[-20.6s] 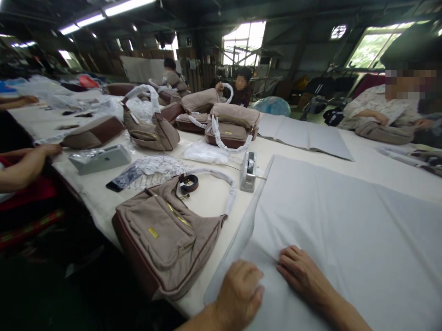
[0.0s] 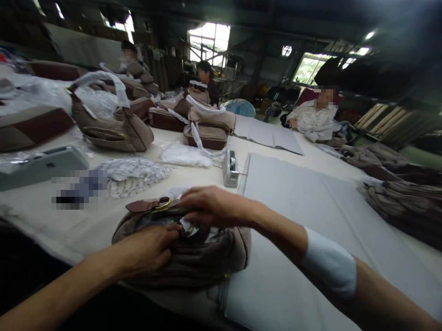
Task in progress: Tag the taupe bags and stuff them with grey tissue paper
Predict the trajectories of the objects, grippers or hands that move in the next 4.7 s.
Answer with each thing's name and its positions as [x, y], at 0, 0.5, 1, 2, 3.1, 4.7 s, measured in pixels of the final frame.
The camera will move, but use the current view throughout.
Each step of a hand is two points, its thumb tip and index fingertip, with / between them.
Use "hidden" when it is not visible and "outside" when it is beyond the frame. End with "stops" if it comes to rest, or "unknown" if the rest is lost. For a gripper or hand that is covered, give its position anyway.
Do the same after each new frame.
taupe corduroy bag with gold zippers: [183, 248] [180, 218] [156, 214] stops
coiled dark brown strap: [195, 234] [196, 194] [196, 194] [196, 194] hidden hidden
grey tissue paper sheet: [166, 223] [153, 207] [151, 201] stops
grey tissue paper sheet: [318, 234] [318, 234] [323, 240] [303, 221] [346, 228] [327, 234]
left hand: [164, 249]/[181, 245] [167, 218]/[171, 214] [252, 325]/[252, 284] [248, 241]/[251, 238] [299, 268]/[289, 271] [304, 251]/[300, 246]
right hand: [197, 204]/[192, 203] [265, 317]/[262, 302] [278, 310]/[287, 313] [256, 264]/[259, 266] [282, 243]/[281, 227] [364, 240]/[359, 240]

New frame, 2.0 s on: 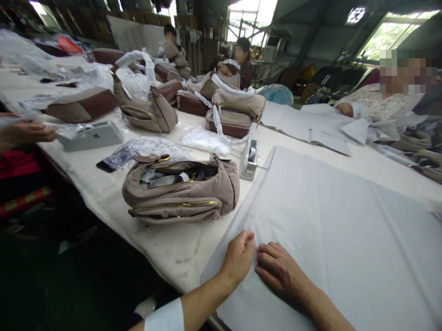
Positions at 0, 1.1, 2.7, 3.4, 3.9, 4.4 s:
grey tissue paper sheet: [331, 239] [411, 270] [370, 266] [306, 240] [231, 209] [227, 200]
grey tissue paper sheet: hidden hidden [380, 265] [380, 265] [380, 265] [340, 241]
left hand: [253, 241]/[257, 239] [312, 292]/[298, 290] [326, 273]/[320, 265] unknown
right hand: [258, 267]/[262, 270] [296, 254]/[298, 236] [434, 288]/[423, 285] [291, 237]/[283, 214] [257, 261]/[254, 246] [256, 258]/[261, 255]

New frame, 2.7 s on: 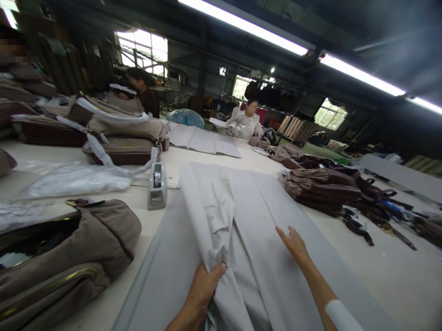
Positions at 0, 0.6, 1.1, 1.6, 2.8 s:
grey tissue paper sheet: [231, 244] [172, 257] [92, 276] [95, 269] hidden
grey tissue paper sheet: [325, 267] [325, 267] [325, 267] [240, 230] [242, 232]
right hand: [275, 229]/[276, 229] [178, 258]/[170, 238] [167, 304]/[165, 287] [166, 301]/[175, 292] [172, 292]/[175, 294]

